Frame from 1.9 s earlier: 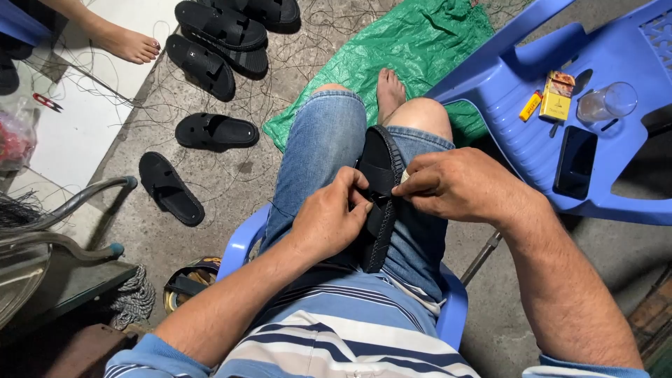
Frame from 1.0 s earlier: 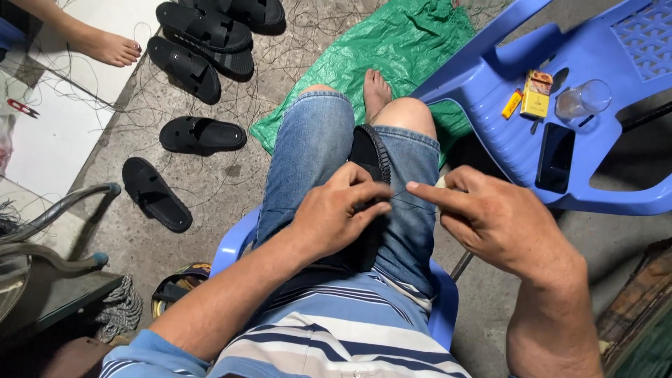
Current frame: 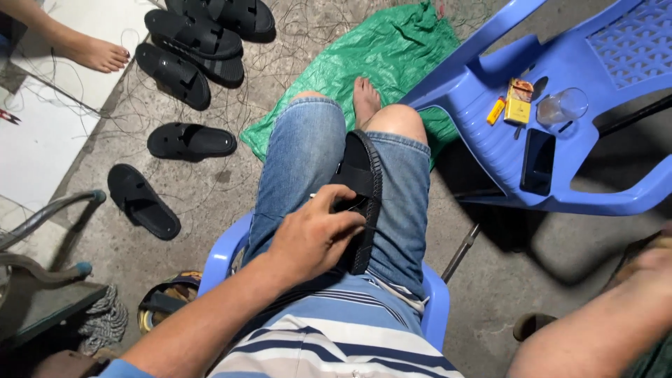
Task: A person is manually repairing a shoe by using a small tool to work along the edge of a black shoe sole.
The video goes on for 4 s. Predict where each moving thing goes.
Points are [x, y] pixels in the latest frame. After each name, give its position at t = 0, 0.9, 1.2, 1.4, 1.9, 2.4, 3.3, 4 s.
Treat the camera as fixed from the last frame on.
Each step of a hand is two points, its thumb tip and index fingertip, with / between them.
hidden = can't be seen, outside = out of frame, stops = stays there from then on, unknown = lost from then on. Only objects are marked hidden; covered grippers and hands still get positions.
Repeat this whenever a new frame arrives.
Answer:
black slide sandal: [361, 200] [363, 200] [361, 199] [361, 207] [353, 213] [363, 196] [365, 198] [360, 199]
brass-handled stitching awl: [411, 192] [412, 204] [415, 207] [419, 213] [414, 200] [408, 186] [399, 193] hidden
thin black stitching thread: hidden [381, 201] [380, 199] [383, 204] [406, 215] hidden hidden hidden
left hand: [356, 229]/[361, 223] [352, 232]/[335, 199] [342, 215]/[343, 196] [330, 220]/[337, 205] [309, 215]/[301, 177] [369, 211]/[365, 149] [378, 212]/[375, 154] [374, 212]/[373, 155]

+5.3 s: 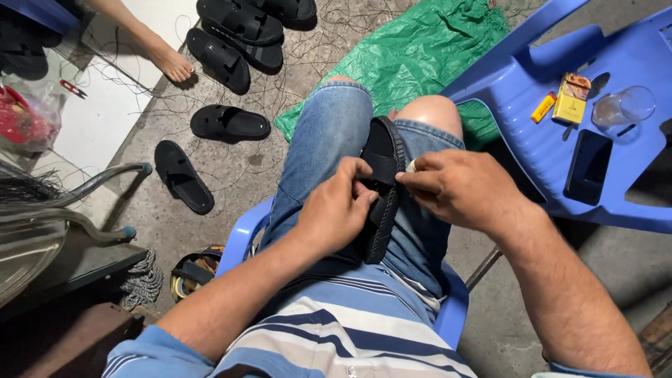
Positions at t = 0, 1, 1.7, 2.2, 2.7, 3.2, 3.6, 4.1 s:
brass-handled stitching awl: [411, 169] [477, 173] [414, 187] [423, 193] [433, 198] [430, 195] [438, 198] [425, 181]
thin black stitching thread: hidden [423, 192] [426, 196] [427, 198] [401, 190] [397, 188] [402, 194] hidden
left hand: [370, 195]/[366, 173] [367, 189]/[399, 166] [383, 207]/[386, 201] [361, 211]/[367, 206] [333, 211]/[339, 213] [358, 212]/[349, 188] [331, 202]/[341, 191] [363, 198]/[368, 143]
right hand: [411, 193]/[402, 182] [473, 209]/[445, 168] [403, 198]/[406, 191] [605, 207]/[618, 198] [408, 194]/[409, 189] [402, 188]/[403, 185] [413, 194]/[413, 180] [426, 208]/[406, 186]

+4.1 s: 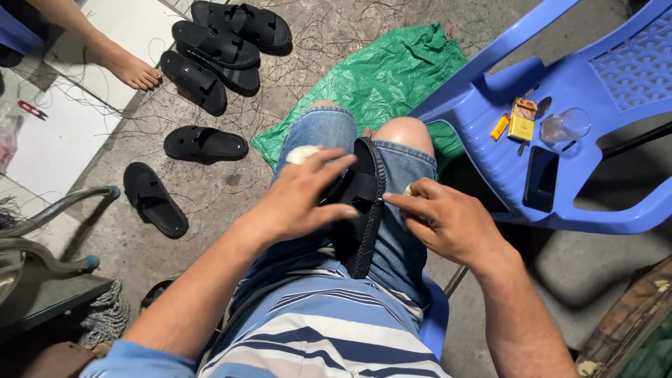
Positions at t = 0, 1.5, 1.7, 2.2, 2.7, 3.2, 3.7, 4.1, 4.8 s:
brass-handled stitching awl: [406, 193] [393, 180] [390, 179] [391, 181] [386, 178] [444, 176] [410, 204] [448, 197] [418, 198]
thin black stitching thread: hidden hidden hidden hidden hidden [410, 205] [380, 203] [402, 206] [389, 190]
left hand: [351, 211]/[353, 160] [320, 225]/[327, 216] [339, 230]/[341, 223] [358, 207]/[357, 185] [363, 203]/[357, 186] [372, 212]/[376, 179] [366, 205]/[369, 199] [364, 218]/[366, 212] [321, 220]/[322, 218]
right hand: [408, 218]/[389, 199] [399, 206]/[382, 192] [397, 204]/[386, 196] [394, 203]/[393, 197] [391, 200]/[389, 195] [445, 205]/[416, 177] [387, 195]/[391, 201] [430, 199]/[425, 191] [396, 192]/[396, 185]

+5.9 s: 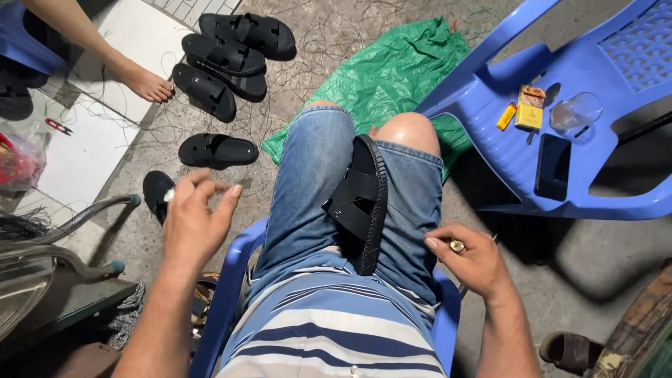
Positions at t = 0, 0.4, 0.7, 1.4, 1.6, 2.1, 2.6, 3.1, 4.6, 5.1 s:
black slide sandal: [360, 204] [367, 204] [364, 205] [371, 194] [373, 195] [375, 196] [372, 196] [367, 199] stops
brass-handled stitching awl: [457, 247] [470, 238] [441, 217] [408, 177] [410, 178] [410, 181] [407, 179] [403, 177] [403, 177] [399, 174]
left hand: [242, 191]/[242, 189] [374, 214]/[371, 164] [371, 215]/[368, 160] [372, 199]/[370, 143] [375, 199]/[373, 145] [383, 202]/[381, 148] [378, 206]/[374, 145] [329, 232]/[332, 226] [374, 204]/[360, 189] [367, 202]/[359, 192]
right hand: [428, 239]/[424, 232] [475, 240]/[466, 217] [439, 237]/[426, 214] [412, 197]/[395, 187] [414, 198]/[394, 187] [411, 204]/[396, 186] [391, 199]/[393, 183] [400, 195]/[395, 187] [402, 196]/[400, 190] [396, 191]/[393, 185]

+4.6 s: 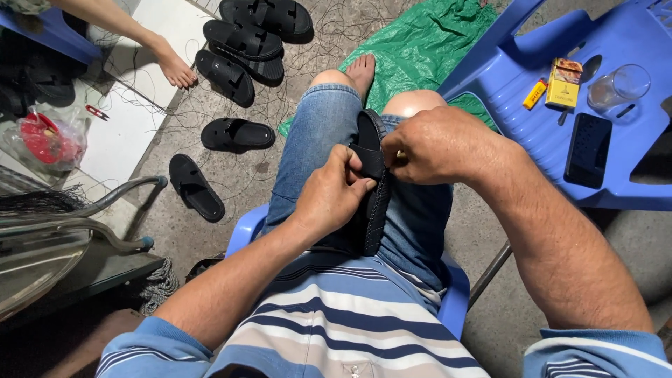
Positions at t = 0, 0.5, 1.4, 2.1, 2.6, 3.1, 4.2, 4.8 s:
black slide sandal: [371, 182] [367, 180] [366, 179] [361, 175] [357, 173] [354, 170] [360, 179] [360, 177]
brass-handled stitching awl: [399, 154] [395, 151] [393, 158] [447, 178] [408, 190] hidden [411, 182] [437, 160]
left hand: [370, 183]/[356, 167] [363, 181]/[355, 170] [354, 189]/[383, 146] [374, 173]/[380, 168] [357, 193]/[364, 188] [346, 199]/[354, 187] [342, 196]/[348, 180] [284, 163]/[277, 143]
right hand: [398, 174]/[397, 168] [391, 168]/[390, 163] [396, 183]/[393, 173] [412, 190]/[406, 139] [387, 189]/[389, 182] outside [385, 172]/[384, 172] [438, 186]/[414, 160]

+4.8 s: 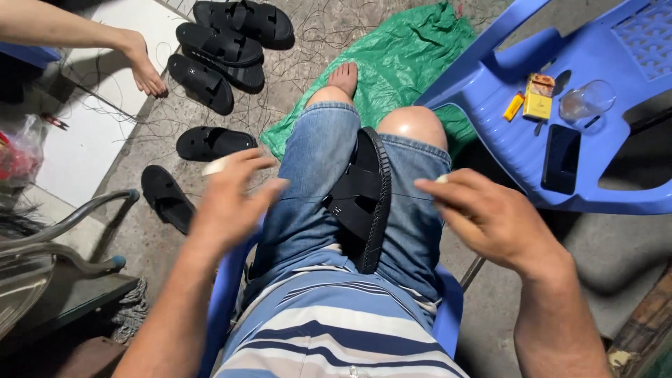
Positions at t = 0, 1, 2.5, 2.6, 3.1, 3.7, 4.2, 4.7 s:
brass-handled stitching awl: [441, 183] [412, 174] [395, 169] [394, 169] [406, 182] [403, 173] [424, 169] [450, 164]
left hand: [284, 186]/[273, 163] [371, 173]/[368, 175] [329, 230]/[332, 221] [329, 234]/[332, 225] [363, 213]/[366, 206] [364, 210]/[351, 188] [361, 207]/[364, 192] [393, 215]/[391, 174]
right hand: [442, 208]/[419, 182] [420, 201]/[388, 184] [397, 193]/[400, 190] [398, 193]/[400, 190] [396, 192]/[395, 189] [398, 192]/[400, 184] [396, 196]/[396, 188] [452, 198]/[414, 172]

